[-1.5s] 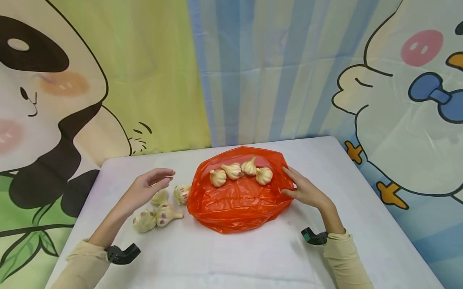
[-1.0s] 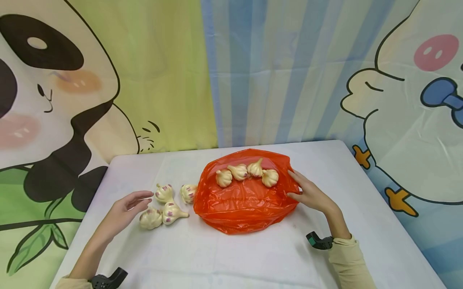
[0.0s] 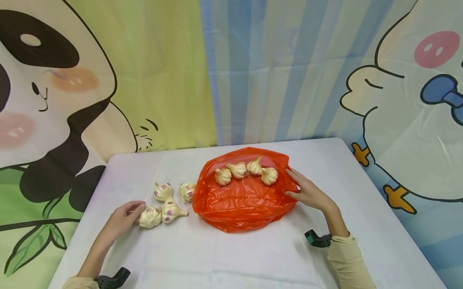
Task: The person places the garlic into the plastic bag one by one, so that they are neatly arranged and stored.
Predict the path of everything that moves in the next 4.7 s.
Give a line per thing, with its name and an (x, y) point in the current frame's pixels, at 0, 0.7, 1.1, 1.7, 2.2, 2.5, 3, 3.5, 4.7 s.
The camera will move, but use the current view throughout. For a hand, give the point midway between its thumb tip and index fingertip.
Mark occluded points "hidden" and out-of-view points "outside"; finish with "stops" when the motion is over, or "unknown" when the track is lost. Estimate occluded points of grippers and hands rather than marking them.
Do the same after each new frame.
garlic bulb: (150, 217) (153, 218) (148, 213) (143, 205) (147, 204) (150, 205) (151, 202) (154, 197) (189, 199)
left hand: (142, 206) (150, 210) (144, 206) (136, 198) (142, 198) (145, 200) (147, 199) (148, 195) (185, 196)

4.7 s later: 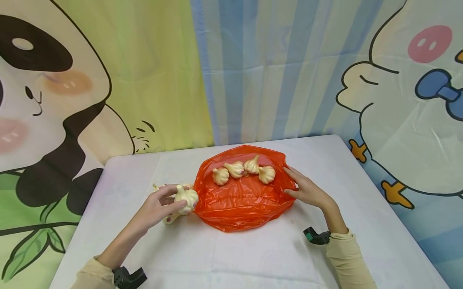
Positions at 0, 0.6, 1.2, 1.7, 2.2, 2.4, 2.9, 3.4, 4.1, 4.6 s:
garlic bulb: (186, 199) (208, 192) (217, 197) (215, 199) stops
left hand: (182, 196) (208, 189) (217, 195) (214, 199) (215, 200) (213, 196) (165, 181) (151, 189) (159, 192) (150, 185)

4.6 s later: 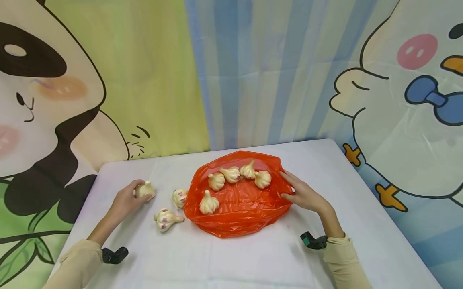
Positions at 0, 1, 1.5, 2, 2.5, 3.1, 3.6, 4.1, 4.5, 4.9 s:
garlic bulb: (145, 191) (146, 194) (153, 189) (176, 188) (207, 191) (229, 198) (231, 201) (233, 202) stops
left hand: (145, 191) (143, 189) (149, 187) (174, 187) (205, 188) (229, 197) (231, 200) (233, 198) (211, 190) (177, 210)

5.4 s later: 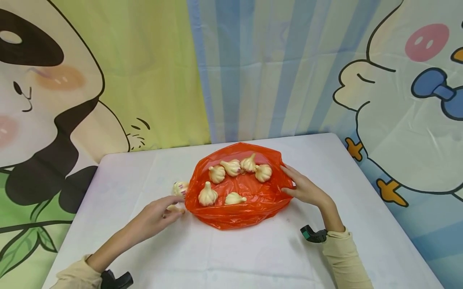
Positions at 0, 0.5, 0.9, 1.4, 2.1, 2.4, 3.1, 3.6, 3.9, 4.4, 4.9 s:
garlic bulb: (171, 210) (166, 208) (155, 203) (152, 206) (157, 192) (177, 192) (224, 189) (252, 188) (260, 194) (250, 195) (249, 195)
left hand: (181, 210) (170, 210) (158, 204) (155, 204) (158, 193) (179, 193) (229, 192) (258, 190) (263, 196) (255, 200) (252, 197)

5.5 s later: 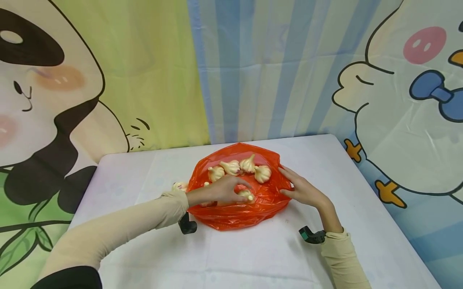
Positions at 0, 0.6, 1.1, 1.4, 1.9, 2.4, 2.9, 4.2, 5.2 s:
garlic bulb: (179, 187) (179, 187) (179, 187) (179, 187) (179, 187) (177, 190) (171, 185) (169, 171) (176, 175)
left hand: (247, 195) (196, 173) (167, 183) (166, 187) (176, 181) (184, 187) (174, 183) (171, 171) (180, 173)

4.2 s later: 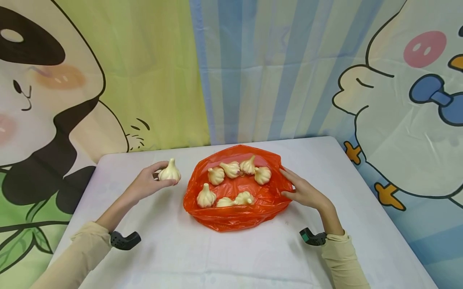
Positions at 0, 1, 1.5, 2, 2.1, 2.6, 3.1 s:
garlic bulb: (170, 172) (177, 176) (187, 177) (207, 183) (212, 183) (251, 187) (272, 196)
left hand: (171, 172) (180, 174) (189, 173) (210, 178) (215, 178) (253, 185) (275, 199)

